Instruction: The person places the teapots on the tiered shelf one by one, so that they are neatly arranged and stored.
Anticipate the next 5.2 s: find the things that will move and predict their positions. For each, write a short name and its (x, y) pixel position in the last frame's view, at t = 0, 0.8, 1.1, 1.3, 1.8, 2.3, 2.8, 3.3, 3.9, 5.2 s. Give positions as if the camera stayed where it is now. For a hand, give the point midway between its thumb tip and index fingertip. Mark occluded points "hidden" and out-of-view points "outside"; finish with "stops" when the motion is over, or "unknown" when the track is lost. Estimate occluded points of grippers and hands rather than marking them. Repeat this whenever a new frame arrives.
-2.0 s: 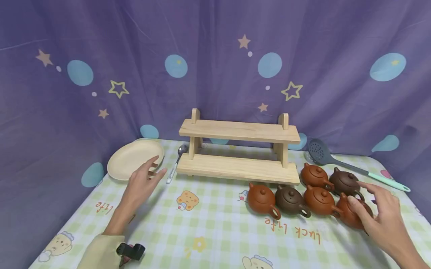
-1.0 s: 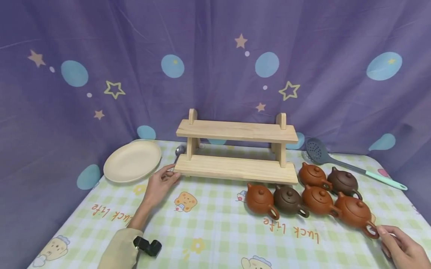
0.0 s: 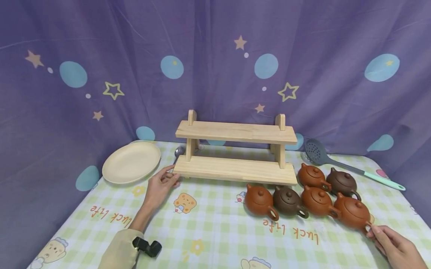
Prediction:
reddish-brown clay teapot: (353, 212) (355, 210) (357, 206) (357, 204) (350, 197) (340, 191) (326, 183) (312, 176) (291, 167) (262, 153)
right hand: (365, 229) (371, 228) (374, 225) (372, 223) (367, 215) (357, 208) (343, 199) (329, 190) (306, 177) (276, 161)

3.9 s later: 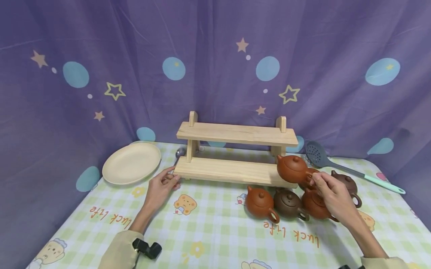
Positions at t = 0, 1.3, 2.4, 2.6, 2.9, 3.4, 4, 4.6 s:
reddish-brown clay teapot: (292, 169) (264, 155) (242, 143) (240, 142) (235, 139) (226, 133) (220, 129) (215, 126)
right hand: (307, 180) (277, 163) (255, 150) (252, 148) (246, 145) (236, 139) (228, 136) (221, 133)

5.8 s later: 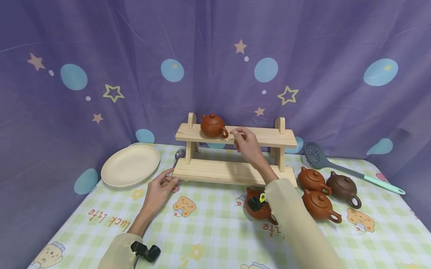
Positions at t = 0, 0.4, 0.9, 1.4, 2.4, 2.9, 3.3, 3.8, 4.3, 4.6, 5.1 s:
right hand: (227, 132) (242, 135) (258, 147) (278, 162) (324, 192) (335, 204) (335, 211) (334, 215) (329, 215) stops

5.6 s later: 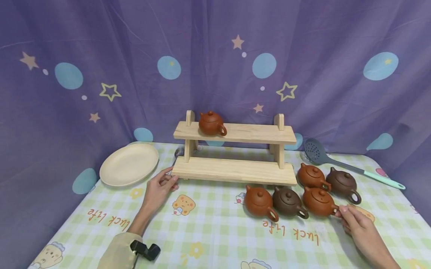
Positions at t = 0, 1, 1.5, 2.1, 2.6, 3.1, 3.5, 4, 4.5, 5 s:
reddish-brown clay teapot: (319, 202) (314, 190) (303, 182) (291, 170) (280, 161) (271, 152) (265, 147) (259, 142) (252, 135) (245, 130)
right hand: (333, 211) (330, 201) (320, 190) (307, 176) (294, 167) (285, 157) (278, 152) (272, 145) (264, 138) (256, 134)

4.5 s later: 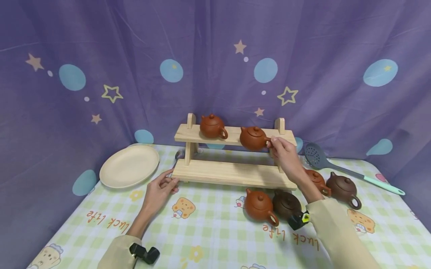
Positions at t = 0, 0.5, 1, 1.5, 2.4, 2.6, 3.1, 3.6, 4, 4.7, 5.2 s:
reddish-brown clay teapot: (253, 138) (246, 133) (241, 130) stops
right hand: (265, 142) (256, 137) (250, 135) (247, 133) (250, 131) (254, 132) (267, 145) (286, 167) (297, 183) (303, 199) (303, 207)

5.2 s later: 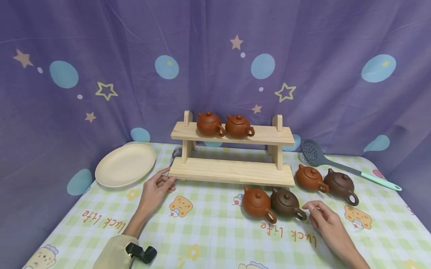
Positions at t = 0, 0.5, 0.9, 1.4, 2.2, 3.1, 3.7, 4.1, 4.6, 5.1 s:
dark brown clay teapot: (285, 203) (285, 203) (284, 203) (285, 204) (286, 204) (285, 200) (286, 194) (286, 185) (284, 176) (283, 168)
right hand: (300, 204) (299, 210) (295, 212) (293, 213) (298, 212) (301, 208) (302, 200) (302, 192) (301, 183) (297, 175)

